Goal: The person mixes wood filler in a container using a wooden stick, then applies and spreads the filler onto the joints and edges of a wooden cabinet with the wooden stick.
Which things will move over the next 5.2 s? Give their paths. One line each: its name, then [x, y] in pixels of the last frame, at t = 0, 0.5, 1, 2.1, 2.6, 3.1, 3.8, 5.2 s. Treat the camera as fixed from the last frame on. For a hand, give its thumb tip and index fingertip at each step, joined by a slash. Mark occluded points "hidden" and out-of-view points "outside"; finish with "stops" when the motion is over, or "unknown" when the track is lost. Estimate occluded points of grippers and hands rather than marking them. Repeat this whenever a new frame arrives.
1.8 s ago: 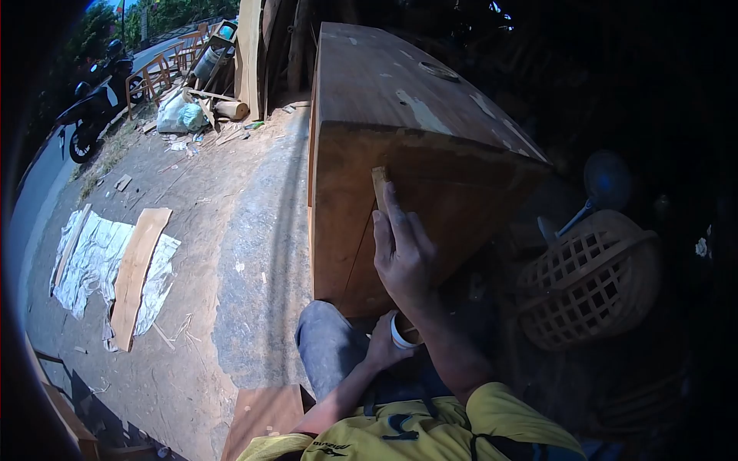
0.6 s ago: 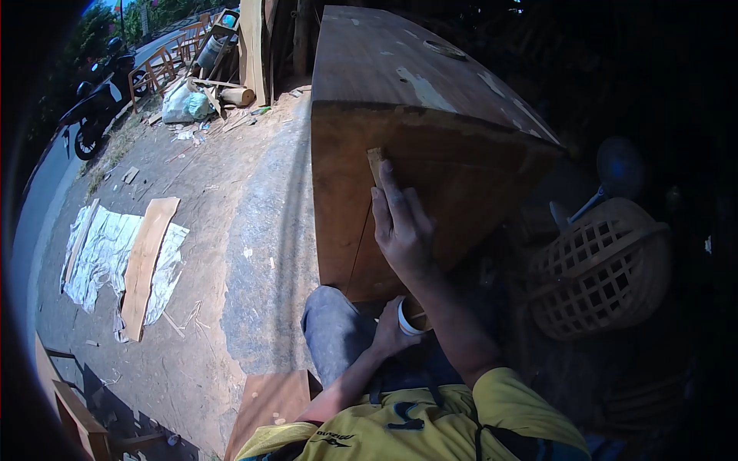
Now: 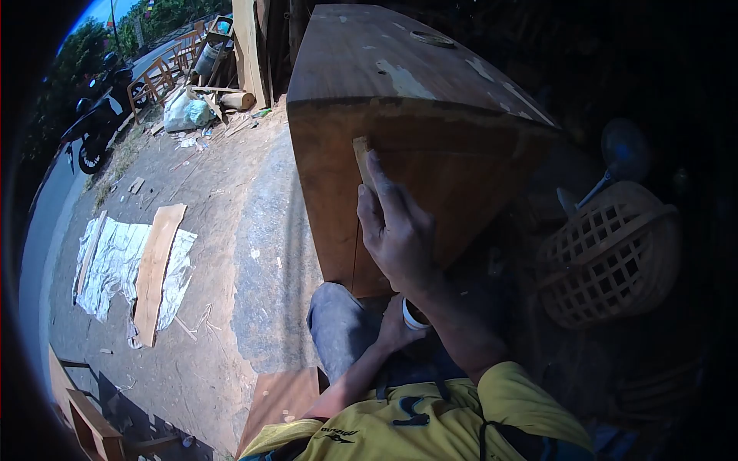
flat wooden spreading stick: [364, 164] [359, 167] [396, 140] [508, 238] [459, 307] [488, 296] [458, 285] [444, 306]
white cup of wood filler: [414, 316] [414, 318] [416, 314] [420, 304] [434, 311] [431, 315] [420, 295] [423, 304]
left hand: [425, 331]/[413, 294] [427, 331]/[416, 292] [427, 332]/[413, 292] [423, 328]/[406, 287] [434, 333]/[420, 291] [436, 335]/[427, 291] [424, 318]/[407, 278] [427, 328]/[411, 285]
right hand: [364, 198]/[371, 161] [360, 194]/[369, 153] [395, 177]/[415, 131] [505, 244]/[507, 224] [462, 307]/[455, 304] [447, 313]/[444, 309] [467, 288]/[459, 283] [452, 304]/[448, 304]

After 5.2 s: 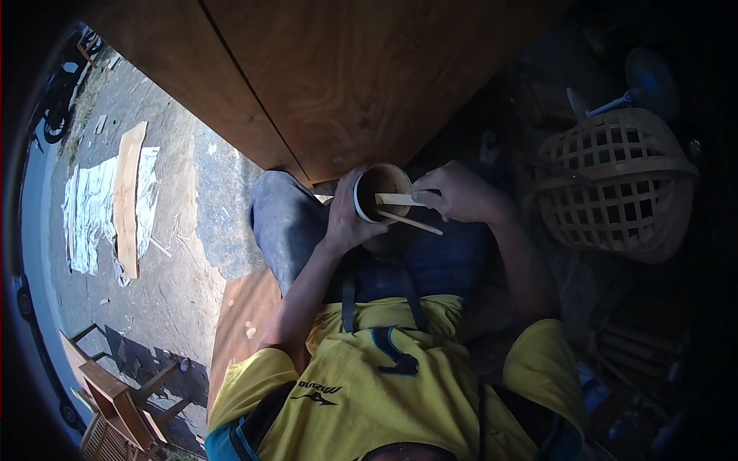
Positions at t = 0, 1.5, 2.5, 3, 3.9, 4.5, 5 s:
flat wooden spreading stick: [406, 201] [323, 43] [322, 49] [317, 40] [434, 192] [405, 180] [416, 183]
white cup of wood filler: [382, 195] [368, 216] [370, 225] [382, 226] [463, 184] [416, 173] [388, 212]
left hand: [388, 226]/[364, 169] [393, 229]/[371, 172] [393, 230]/[374, 176] [388, 230]/[372, 175] [406, 225]/[392, 168] [402, 224]/[360, 180] [402, 217]/[358, 181]
right hand: [417, 199]/[413, 197] [329, 73]/[329, 28] [327, 85]/[332, 39] [330, 88]/[338, 34] [432, 194]/[435, 192] [416, 178]/[415, 174] [427, 179]/[423, 176]

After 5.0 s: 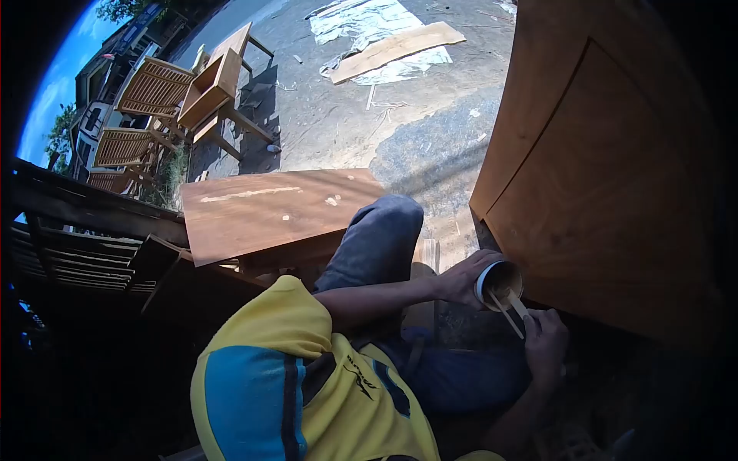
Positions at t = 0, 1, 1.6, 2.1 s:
flat wooden spreading stick: [520, 309] [593, 296] [642, 248] [596, 271]
white cup of wood filler: [498, 285] [485, 299] [488, 312] [488, 312]
left hand: [485, 309]/[506, 257] [469, 292]/[494, 275] [470, 211]/[469, 203] [461, 206]/[462, 196]
right hand: [527, 317]/[528, 313] [578, 314]/[601, 296] [611, 265]/[648, 263] [573, 284]/[601, 280]

